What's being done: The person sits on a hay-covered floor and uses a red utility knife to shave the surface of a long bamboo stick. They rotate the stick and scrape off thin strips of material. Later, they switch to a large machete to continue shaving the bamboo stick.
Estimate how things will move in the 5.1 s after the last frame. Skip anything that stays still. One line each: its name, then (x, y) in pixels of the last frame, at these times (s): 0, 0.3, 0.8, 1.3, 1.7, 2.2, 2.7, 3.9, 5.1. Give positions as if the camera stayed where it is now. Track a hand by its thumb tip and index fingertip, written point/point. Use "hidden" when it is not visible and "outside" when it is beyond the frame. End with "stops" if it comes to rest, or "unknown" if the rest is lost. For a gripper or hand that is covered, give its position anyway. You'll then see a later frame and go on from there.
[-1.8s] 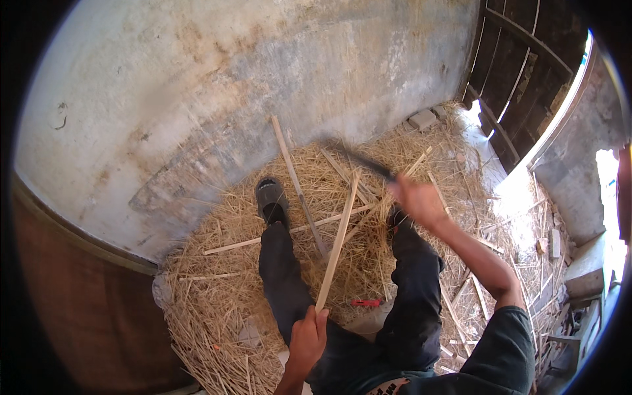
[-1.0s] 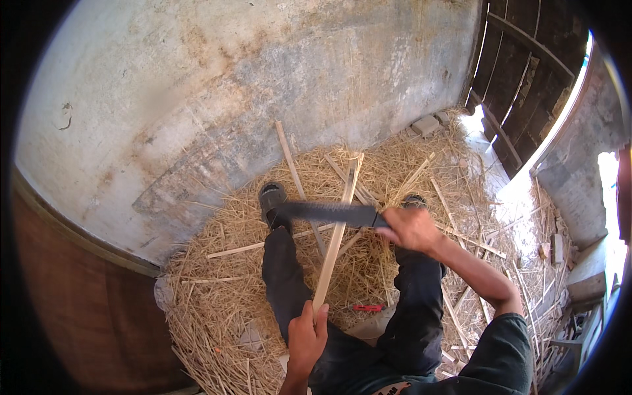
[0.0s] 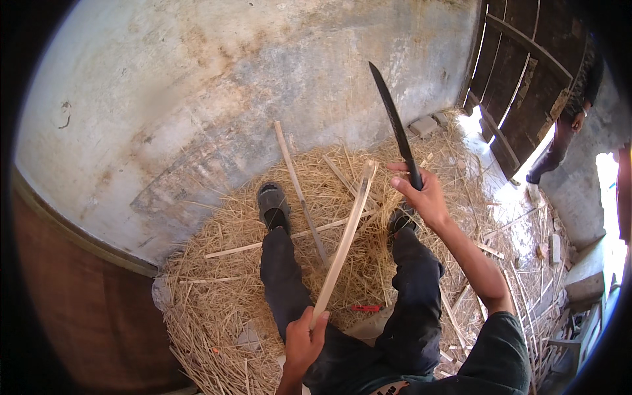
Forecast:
black machete: (397, 126) (384, 118) (384, 119) (386, 121) (336, 214) (405, 126) (343, 182) (363, 147) (444, 167)
short shaved bamboo strip: (345, 245) (347, 247) (346, 247) (346, 247) (334, 236) (333, 240) (334, 238) (333, 243) (193, 266)
left hand: (326, 312)/(320, 320) (327, 314)/(318, 324) (329, 313)/(322, 324) (328, 311)/(325, 320) (321, 304)/(318, 312) (321, 316)/(314, 323) (319, 307)/(314, 316) (311, 316)/(311, 335) (219, 324)/(230, 333)
right hand: (393, 181)/(392, 174) (374, 178)/(375, 165) (375, 176)/(377, 174) (384, 170)/(385, 179) (378, 231)/(390, 218) (418, 147)/(426, 155) (379, 209)/(393, 203) (388, 177)/(398, 182) (446, 169)/(444, 189)

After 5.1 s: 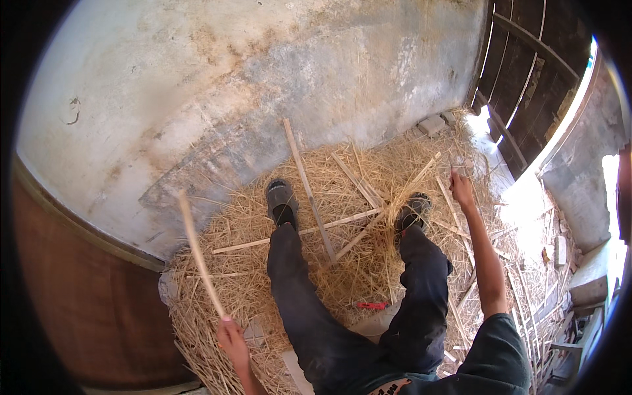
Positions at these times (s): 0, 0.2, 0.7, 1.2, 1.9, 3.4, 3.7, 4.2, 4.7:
black machete: (451, 166) (458, 192) (460, 269) (454, 267) stops
short shaved bamboo strip: (200, 261) (194, 293) (246, 347) (239, 359) (240, 317) hidden hidden hidden hidden
red utility knife: (372, 306) (372, 306) (372, 306) (372, 306) (372, 306) (370, 302) (370, 291) (383, 292) hidden
flat grayish-tan bamboo strip: (308, 191) (308, 191) (308, 191) (308, 191) (308, 191) (308, 191) (308, 191) (297, 190) (336, 197)
left hand: (226, 318)/(236, 327) (219, 327)/(227, 334) (259, 359)/(260, 366) (257, 366)/(261, 373) (253, 343)/(241, 344) outside outside (320, 228)/(294, 228) (345, 243)/(332, 236)
right hand: (453, 167)/(451, 187) (459, 207)/(457, 219) (449, 286)/(451, 290) (434, 294)/(437, 296) (427, 291)/(430, 290) (424, 300)/(427, 301) (424, 302)/(427, 303) (420, 301)/(423, 302) (430, 312)/(432, 314)

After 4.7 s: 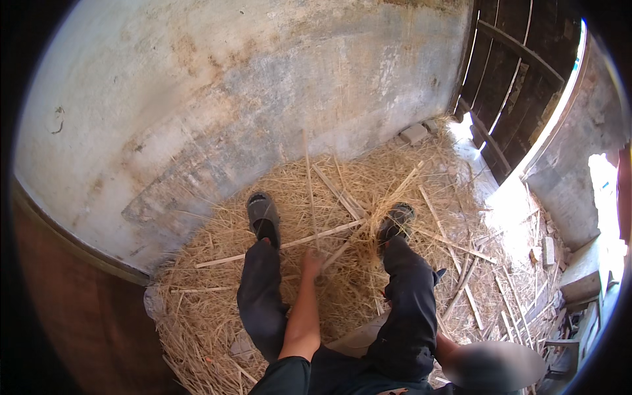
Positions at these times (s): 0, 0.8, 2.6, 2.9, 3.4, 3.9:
red utility knife: hidden hidden hidden (444, 232) (397, 143) (392, 126)
long bamboo strip with loose fibers: (372, 217) (372, 217) (379, 211) (358, 164) (377, 167) (370, 141)
left hand: (325, 255)/(311, 248) (333, 268)/(318, 263) (337, 267)/(331, 266) (331, 262)/(328, 258) (336, 266)/(332, 259) (325, 259)/(319, 255)
right hand: (416, 318)/(419, 319) (421, 322)/(424, 325) (425, 315)/(427, 318) (435, 231)/(433, 234) (384, 139)/(379, 145) (371, 125)/(360, 129)

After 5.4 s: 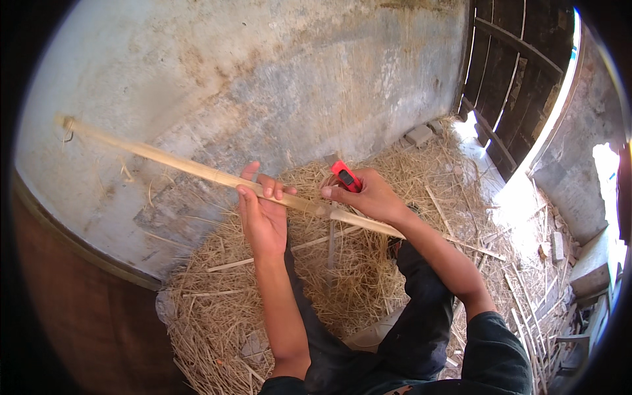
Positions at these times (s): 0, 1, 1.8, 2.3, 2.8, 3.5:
black machete: (445, 275) (445, 275) (445, 275) (439, 280) (440, 284) (427, 193)
red utility knife: (346, 177) (450, 174) hidden hidden hidden hidden
long bamboo strip with loose fibers: (259, 190) (269, 217) (226, 218) (225, 213) (136, 172) (277, 237)
left hand: (237, 187)/(255, 163) (194, 227)/(200, 219) (196, 219)/(207, 207) (209, 213)/(222, 201) (153, 177)/(163, 169) (272, 257)/(278, 264)
right hand: (325, 194)/(331, 195) (441, 179)/(443, 184) (413, 300)/(418, 299) (417, 297)/(423, 297) (436, 287)/(436, 290) (433, 228)/(439, 204)

